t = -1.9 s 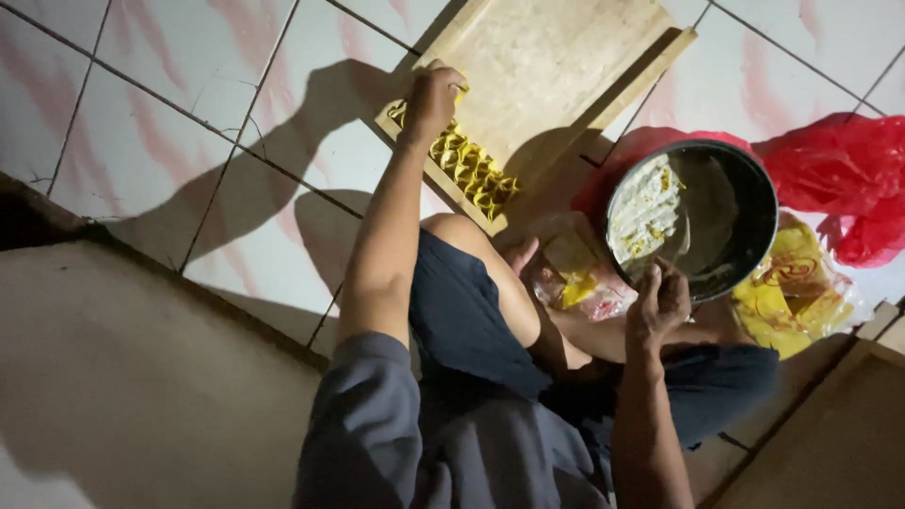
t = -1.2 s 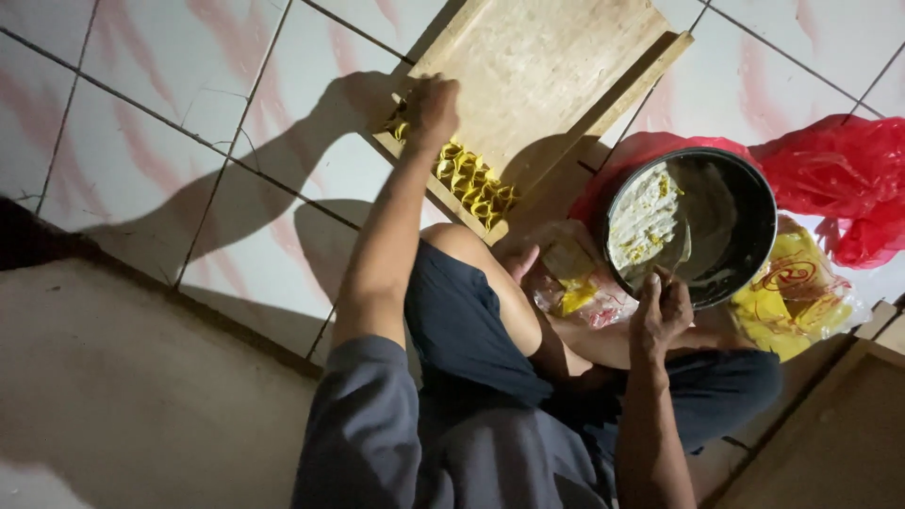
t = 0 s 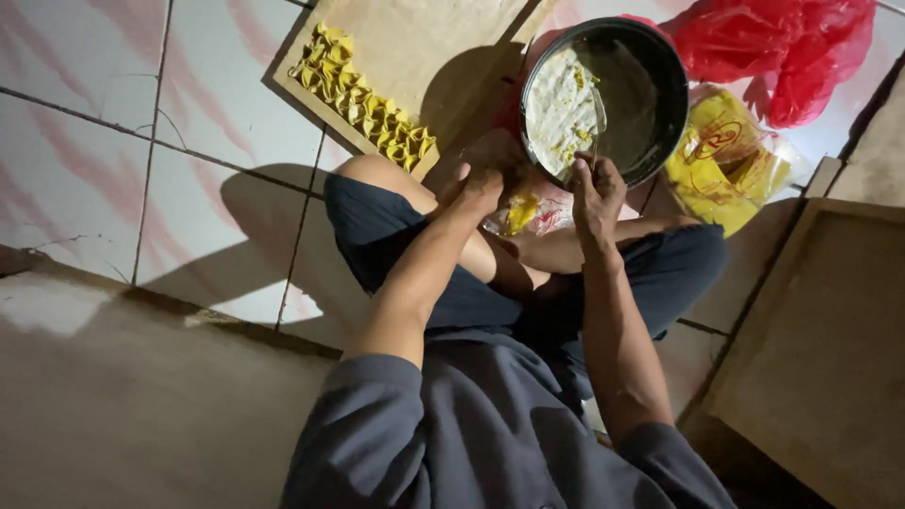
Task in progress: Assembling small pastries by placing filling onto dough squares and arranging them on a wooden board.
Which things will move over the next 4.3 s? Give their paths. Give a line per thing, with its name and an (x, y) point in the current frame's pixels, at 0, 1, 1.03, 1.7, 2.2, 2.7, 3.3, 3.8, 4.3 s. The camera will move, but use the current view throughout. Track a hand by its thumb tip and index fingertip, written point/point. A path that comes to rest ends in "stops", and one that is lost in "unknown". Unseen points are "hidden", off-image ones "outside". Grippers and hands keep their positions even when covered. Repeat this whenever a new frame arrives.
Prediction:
metal fork: (598, 130) (556, 150) (561, 148) (598, 139) (562, 149) (534, 153) (562, 141) (559, 182) (564, 187)
yellow dough square: hidden (530, 173) (533, 172) (491, 141) (486, 138) (484, 128) (540, 127) (534, 128) (525, 126)
left hand: (498, 176)/(496, 179) (532, 190)/(535, 185) (533, 193)/(539, 187) (494, 145)/(477, 133) (476, 117)/(450, 132) (477, 102)/(467, 108) (523, 101)/(527, 102) (512, 104)/(526, 104) (498, 106)/(510, 114)
right hand: (578, 159)/(577, 154) (537, 189)/(542, 177) (536, 188)/(542, 177) (597, 158)/(595, 142) (560, 166)/(556, 157) (545, 160)/(535, 151) (567, 187)/(575, 160) (573, 200)/(581, 179) (582, 190)/(583, 176)

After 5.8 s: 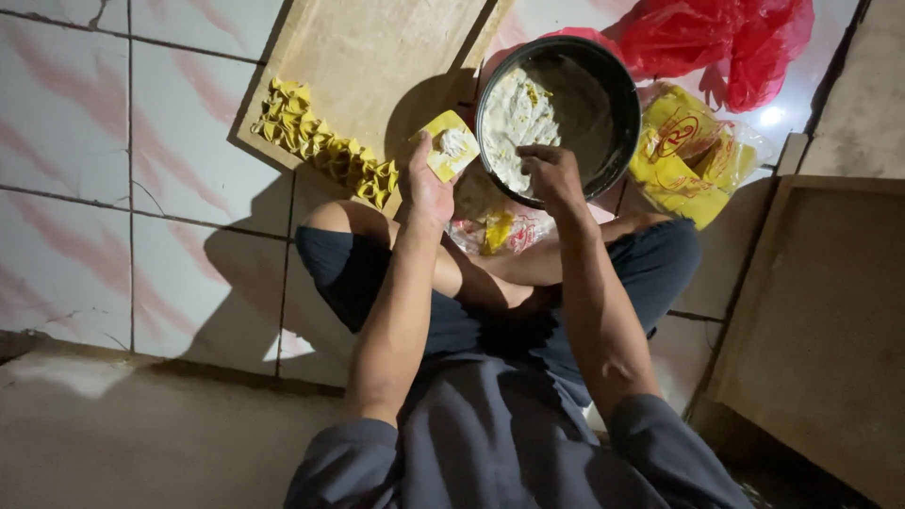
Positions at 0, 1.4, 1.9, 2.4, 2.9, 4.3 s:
metal fork: (520, 158) (536, 191) (613, 149) (597, 166) (614, 162) (592, 143)
yellow dough square: (448, 146) (465, 135) (526, 187) (543, 196) (547, 204) (528, 203)
left hand: (425, 126)/(439, 128) (438, 123)/(459, 124) (525, 192)/(512, 186) (534, 213)/(528, 211) (531, 206)/(538, 198) (519, 215)/(528, 209)
right hand: (527, 165)/(518, 153) (548, 209)/(552, 186) (549, 186)/(563, 179) (547, 196)/(557, 187) (544, 203)/(565, 182) (562, 195)/(579, 161)

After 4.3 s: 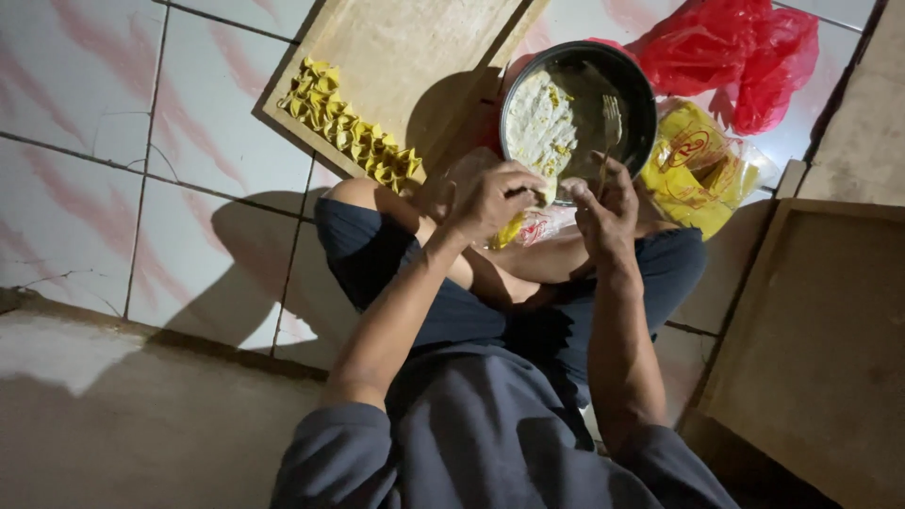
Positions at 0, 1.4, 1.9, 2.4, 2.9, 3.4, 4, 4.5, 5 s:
metal fork: (609, 137) (597, 143) (604, 141) (637, 150) (615, 152) (550, 156) (530, 168) (564, 156) (555, 170)
yellow dough square: (544, 188) (353, 88) (341, 88) stops
yellow dough square: hidden hidden hidden hidden (483, 195) (472, 189) (473, 163) (515, 142) (531, 145)
left hand: (534, 199)/(544, 193) (339, 93)/(352, 87) (391, 104)/(406, 98) (485, 194)/(482, 198) (491, 183)/(489, 184) (462, 166)/(467, 167) (452, 143)/(459, 145) (495, 120)/(500, 123) (507, 124)/(514, 130)
right hand: (576, 185)/(595, 154) (572, 174)/(583, 164) (579, 174)/(585, 165) (608, 184)/(616, 170) (605, 185)/(608, 167) (549, 172)/(538, 164) (540, 176)/(533, 172) (577, 191)/(573, 170) (570, 211)/(574, 189)

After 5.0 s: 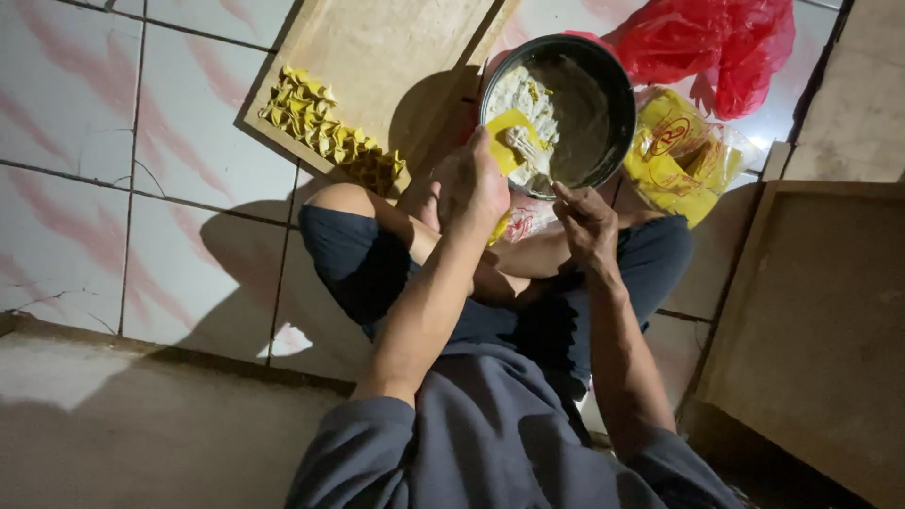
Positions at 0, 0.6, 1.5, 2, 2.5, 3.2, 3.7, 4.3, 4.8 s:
metal fork: (537, 167) (542, 191) (508, 167) (536, 167) (555, 183) (617, 155) (618, 151) (560, 154) (558, 157)
yellow dough square: (512, 143) (509, 150) (450, 150) (471, 144) (480, 144) (544, 179) (540, 199) (524, 204) (524, 188)
left hand: (486, 124)/(495, 129) (480, 137)/(495, 145) (427, 130)/(433, 135) (446, 125)/(454, 127) (453, 127)/(460, 134) (532, 189)/(526, 179) (530, 199)/(535, 196) (518, 214)/(533, 186) (527, 196)/(521, 176)
right hand: (554, 207)/(557, 184) (574, 214)/(566, 201) (517, 173)/(506, 169) (552, 196)/(546, 179) (560, 205)/(562, 191) (560, 187)/(570, 172) (544, 196)/(566, 172) (523, 207)/(544, 171) (523, 200)/(535, 185)

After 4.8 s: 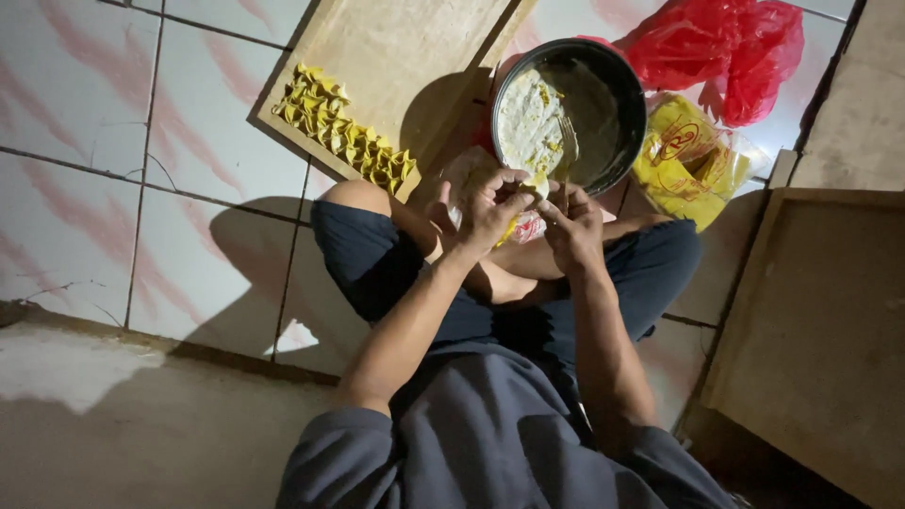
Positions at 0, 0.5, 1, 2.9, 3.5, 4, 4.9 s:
metal fork: (568, 158) (565, 158) (583, 144) (601, 158) (595, 159) (585, 150) (534, 174)
yellow dough square: (534, 188) (535, 191) (488, 168) (352, 115) (352, 115) hidden hidden
yellow dough square: hidden hidden hidden hidden hidden (480, 188) (478, 161)
left hand: (537, 196)/(531, 177) (530, 201)/(537, 189) (481, 171)/(489, 167) (461, 202)/(480, 204) (496, 205)/(485, 201) (464, 173)/(471, 168) (462, 134)/(469, 142)
right hand: (533, 200)/(545, 186) (538, 203)/(549, 190) (555, 185)/(566, 174) (576, 190)/(583, 179) (574, 198)/(578, 187) (582, 180)/(584, 159) (552, 191)/(561, 193)

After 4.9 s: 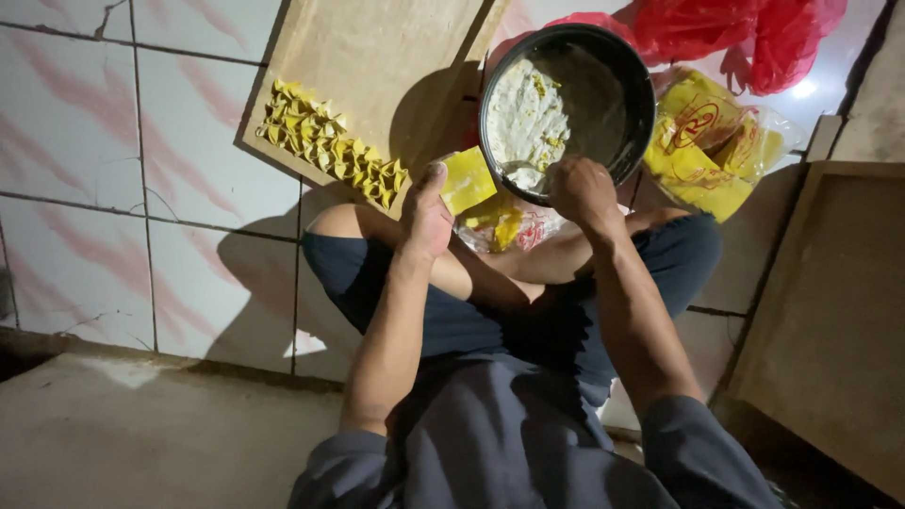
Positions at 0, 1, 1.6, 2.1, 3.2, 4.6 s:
metal fork: (534, 173) (531, 180) (559, 187) (535, 203) (596, 172) (607, 168)
yellow dough square: (465, 180) (509, 168) (485, 160) (493, 174) (550, 208) (545, 221)
left hand: (445, 155)/(455, 159) (470, 154)/(486, 156) (453, 141)/(472, 135) (459, 152)/(479, 152) (534, 211)/(535, 203) (534, 224)/(538, 203)
right hand: (554, 190)/(565, 190) (545, 216)/(549, 194) (572, 224)/(569, 206) (563, 230)/(557, 216) (559, 208)/(564, 196) (559, 218)/(585, 173)

